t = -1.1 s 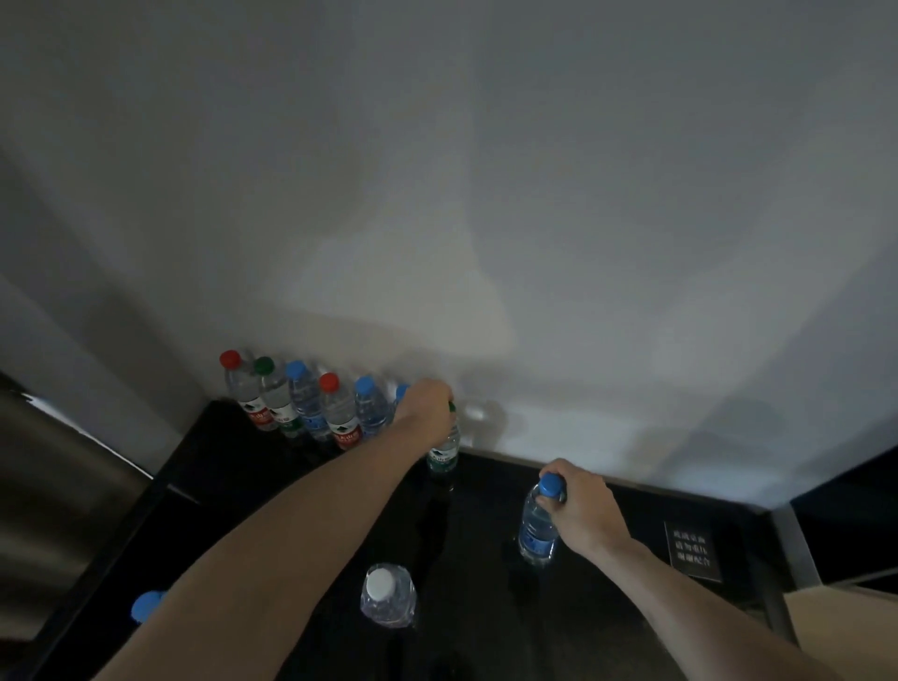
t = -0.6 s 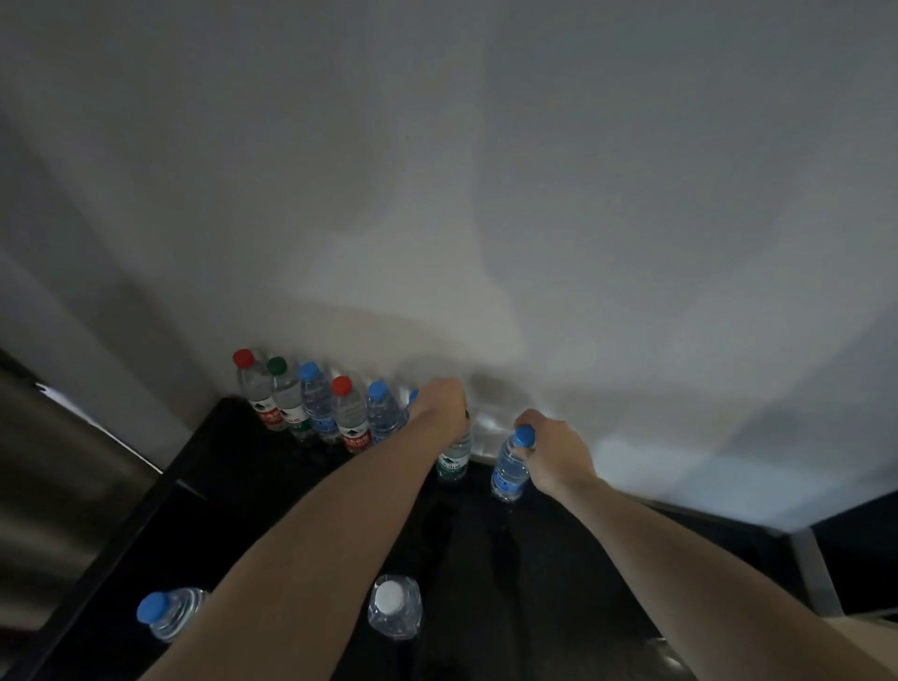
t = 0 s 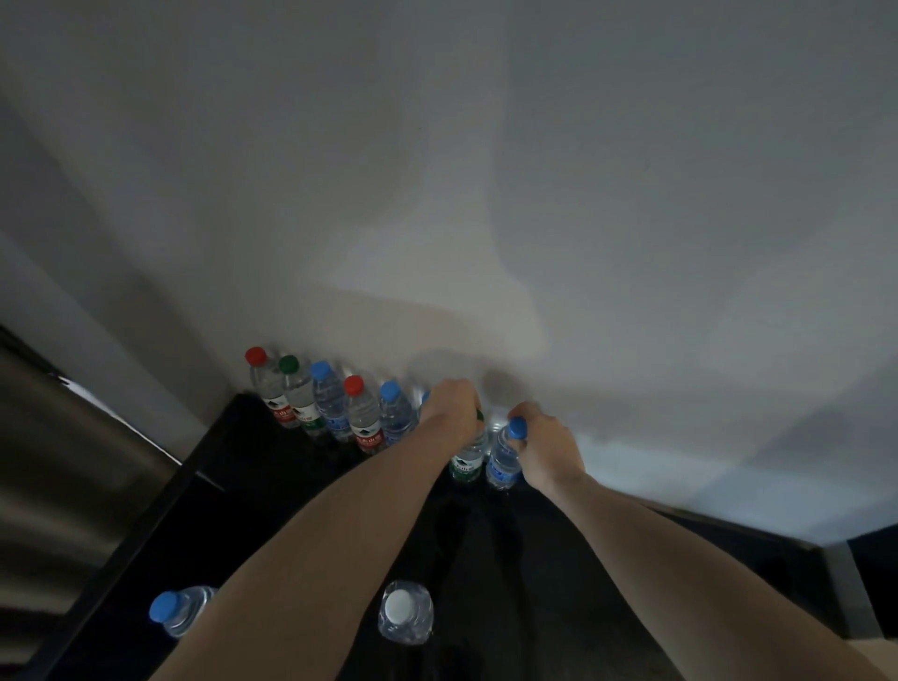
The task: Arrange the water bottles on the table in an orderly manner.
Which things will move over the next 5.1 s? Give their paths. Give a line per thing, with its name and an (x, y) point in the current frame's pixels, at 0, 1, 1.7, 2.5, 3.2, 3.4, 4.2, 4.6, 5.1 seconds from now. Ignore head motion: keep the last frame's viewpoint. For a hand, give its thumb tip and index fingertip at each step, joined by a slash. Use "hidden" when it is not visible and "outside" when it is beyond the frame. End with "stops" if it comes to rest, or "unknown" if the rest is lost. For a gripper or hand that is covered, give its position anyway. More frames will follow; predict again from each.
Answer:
white-capped water bottle: (406, 614) (406, 614) (406, 614) (402, 630) (416, 676) outside outside outside outside
blue-capped water bottle: (187, 611) (187, 611) (187, 611) (193, 635) (207, 658) outside outside outside outside
left hand: (474, 423)/(473, 415) (469, 420)/(467, 419) outside outside/(146, 607) (172, 669)/(175, 668) outside outside outside outside
right hand: (521, 436)/(514, 420) (520, 457)/(513, 407) outside/(529, 610) outside/(375, 609) outside outside outside outside outside

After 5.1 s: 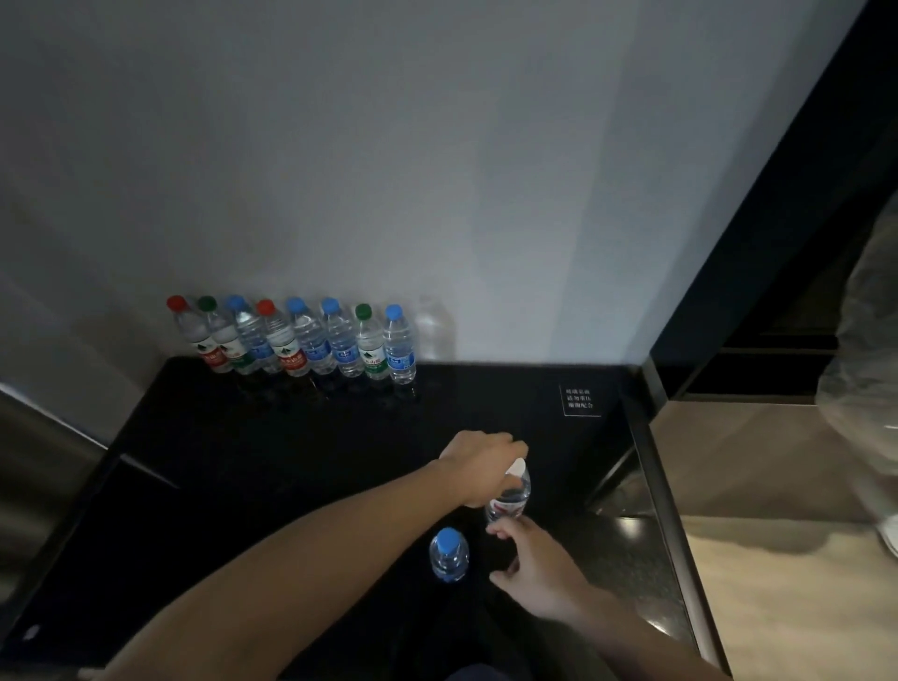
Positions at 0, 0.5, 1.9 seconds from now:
white-capped water bottle: (509, 496) (446, 406) (426, 333)
blue-capped water bottle: (449, 556) (453, 544) (468, 340)
left hand: (517, 475)/(516, 456) (455, 382)/(450, 367) (428, 310)/(424, 300)
right hand: (486, 576)/(480, 528) (455, 535)/(451, 513) (476, 333)/(468, 326)

